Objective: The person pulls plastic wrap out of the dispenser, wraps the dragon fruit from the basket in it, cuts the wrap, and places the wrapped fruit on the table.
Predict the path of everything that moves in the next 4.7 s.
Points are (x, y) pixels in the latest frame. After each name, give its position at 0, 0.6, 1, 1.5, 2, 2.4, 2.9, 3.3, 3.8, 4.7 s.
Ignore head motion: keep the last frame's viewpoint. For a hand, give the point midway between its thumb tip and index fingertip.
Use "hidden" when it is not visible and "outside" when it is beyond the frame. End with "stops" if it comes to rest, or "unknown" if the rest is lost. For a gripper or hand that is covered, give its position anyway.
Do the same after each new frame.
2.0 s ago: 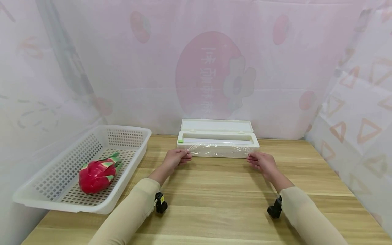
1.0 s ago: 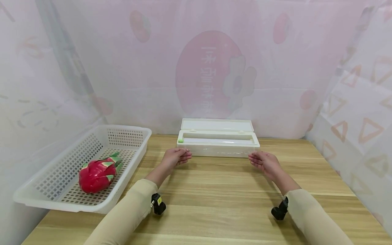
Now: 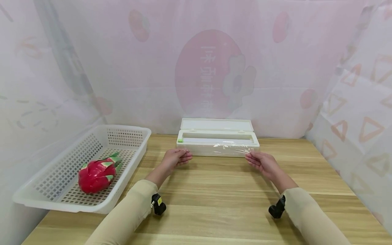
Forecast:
left hand: (183, 151) (183, 150) (182, 149) (182, 149) (181, 149) (180, 149) (179, 148) (179, 146) (177, 144) (173, 144)
right hand: (244, 152) (245, 152) (246, 151) (247, 149) (249, 150) (250, 151) (253, 151) (256, 149) (259, 147) (266, 146)

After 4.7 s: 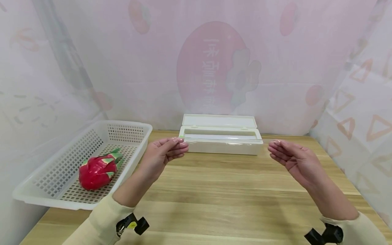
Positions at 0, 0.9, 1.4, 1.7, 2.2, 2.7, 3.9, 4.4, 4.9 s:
clear plastic wrap: (224, 140) (225, 142) (225, 144) (224, 146) (225, 150) (225, 155) (223, 172) (222, 177) (221, 178)
left hand: (176, 140) (174, 143) (173, 147) (173, 150) (175, 154) (173, 163) (173, 197) (173, 207) (174, 211)
right hand: (273, 143) (281, 146) (282, 149) (283, 153) (279, 160) (276, 172) (270, 208) (264, 218) (262, 219)

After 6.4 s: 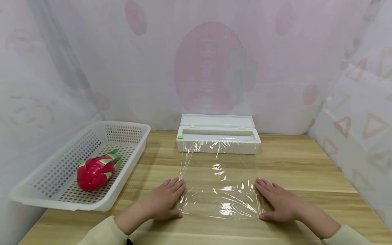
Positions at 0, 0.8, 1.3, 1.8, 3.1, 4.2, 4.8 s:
left hand: (179, 198) (177, 196) (175, 196) (160, 179) (107, 155) (99, 165) (99, 167)

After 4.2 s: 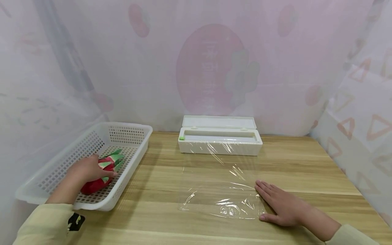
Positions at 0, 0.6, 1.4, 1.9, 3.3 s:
red and green dragon fruit: (99, 174) (99, 173) (99, 168) (99, 153) (105, 144)
left hand: (102, 165) (102, 167) (102, 163) (102, 154) (105, 143)

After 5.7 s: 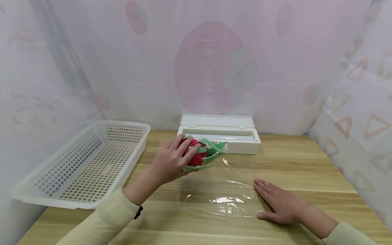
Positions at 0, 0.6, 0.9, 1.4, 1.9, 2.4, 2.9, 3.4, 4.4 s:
red and green dragon fruit: (194, 153) (212, 155) (217, 156) (219, 159) (219, 162) (218, 165) stops
left hand: (193, 157) (209, 159) (213, 160) (219, 163) (219, 164) (218, 166) (218, 165) (219, 170) (220, 175)

